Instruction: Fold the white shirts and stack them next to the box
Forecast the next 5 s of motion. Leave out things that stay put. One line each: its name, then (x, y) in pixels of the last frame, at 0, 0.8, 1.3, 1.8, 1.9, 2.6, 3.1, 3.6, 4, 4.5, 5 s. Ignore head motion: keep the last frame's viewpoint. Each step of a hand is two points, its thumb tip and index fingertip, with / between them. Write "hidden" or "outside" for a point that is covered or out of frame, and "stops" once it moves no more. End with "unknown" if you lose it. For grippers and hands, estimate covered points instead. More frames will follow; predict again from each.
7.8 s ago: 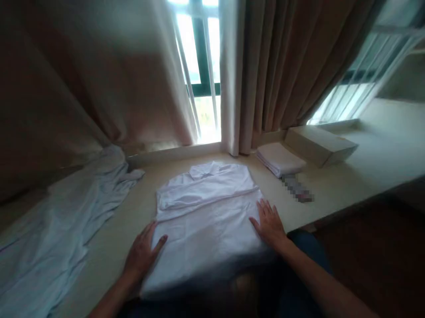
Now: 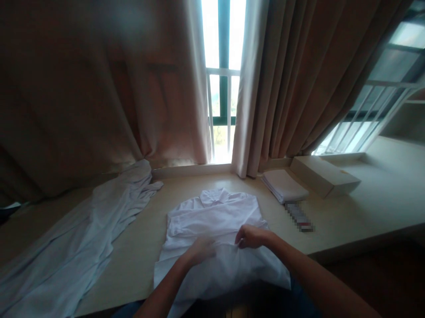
white collared shirt: (220, 240) (219, 239) (222, 268) (223, 268) (223, 266) (218, 250) (208, 226) (207, 227) (206, 227) (206, 228) (209, 227)
left hand: (215, 252)/(214, 254) (207, 272)/(211, 275) unknown
right hand: (241, 249)/(236, 246) (247, 274)/(239, 269) outside outside outside (239, 247)/(243, 252) (216, 184)/(216, 186) (212, 189)/(212, 190) stops

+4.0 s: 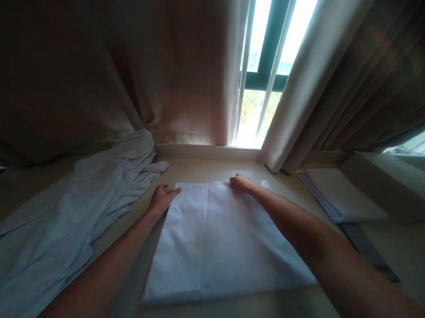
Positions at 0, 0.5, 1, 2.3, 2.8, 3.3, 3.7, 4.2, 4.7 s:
white collared shirt: (222, 237) (222, 236) (225, 233) (229, 232) (231, 230) (230, 229) (226, 225) (225, 222) (231, 237)
left hand: (180, 191)/(169, 188) (176, 202)/(169, 198) (175, 201)/(167, 195) (176, 202)/(169, 196) (174, 200)/(171, 198) (180, 212)/(174, 219) (176, 211)/(172, 216) (169, 266)/(157, 263) (149, 316)/(145, 302)

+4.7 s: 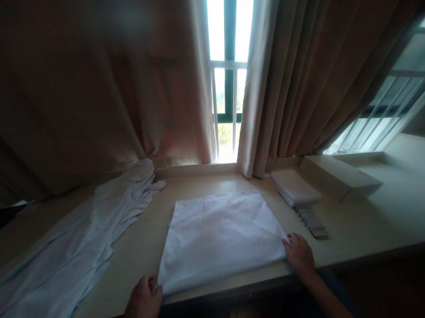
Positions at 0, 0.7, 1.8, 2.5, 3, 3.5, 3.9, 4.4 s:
white collared shirt: (220, 237) (219, 236) (219, 236) (219, 236) (220, 240) (216, 234) (220, 227) (220, 227)
left hand: (159, 281)/(155, 277) (221, 267)/(223, 248) (212, 199)/(209, 196) (197, 199)/(191, 196) (179, 203)/(175, 207) (188, 200)/(182, 197) (197, 239)/(193, 225) (185, 245)/(176, 231)
right hand: (286, 238)/(288, 238) (260, 245)/(261, 229) unknown

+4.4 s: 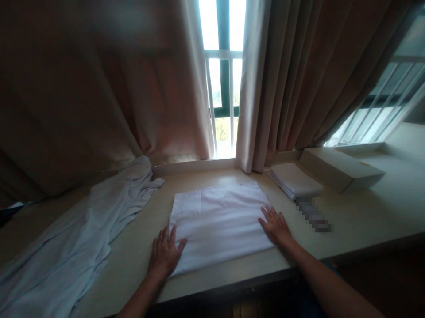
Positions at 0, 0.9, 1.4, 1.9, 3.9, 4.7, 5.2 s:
white collared shirt: (219, 223) (217, 232) (217, 231) (216, 231) hidden (222, 229) (222, 229)
left hand: (184, 241)/(174, 227) (181, 213)/(176, 218) unknown

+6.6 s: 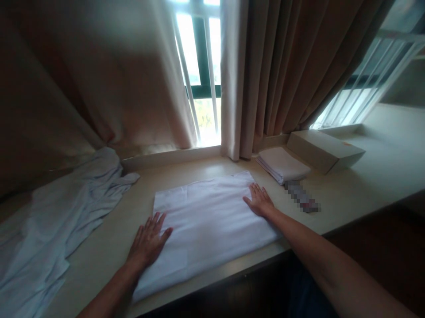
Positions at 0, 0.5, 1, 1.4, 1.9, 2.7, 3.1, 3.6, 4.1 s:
left hand: (170, 230)/(165, 214) (170, 229)/(165, 214) (169, 230)/(165, 214) (169, 229)/(165, 214) (242, 235)/(231, 217) (174, 265)/(153, 254) (167, 312)/(155, 287) (164, 315)/(147, 290) (161, 316)/(145, 291)
right hand: (245, 197)/(251, 185) (215, 219)/(221, 200) (205, 246)/(212, 221) unknown

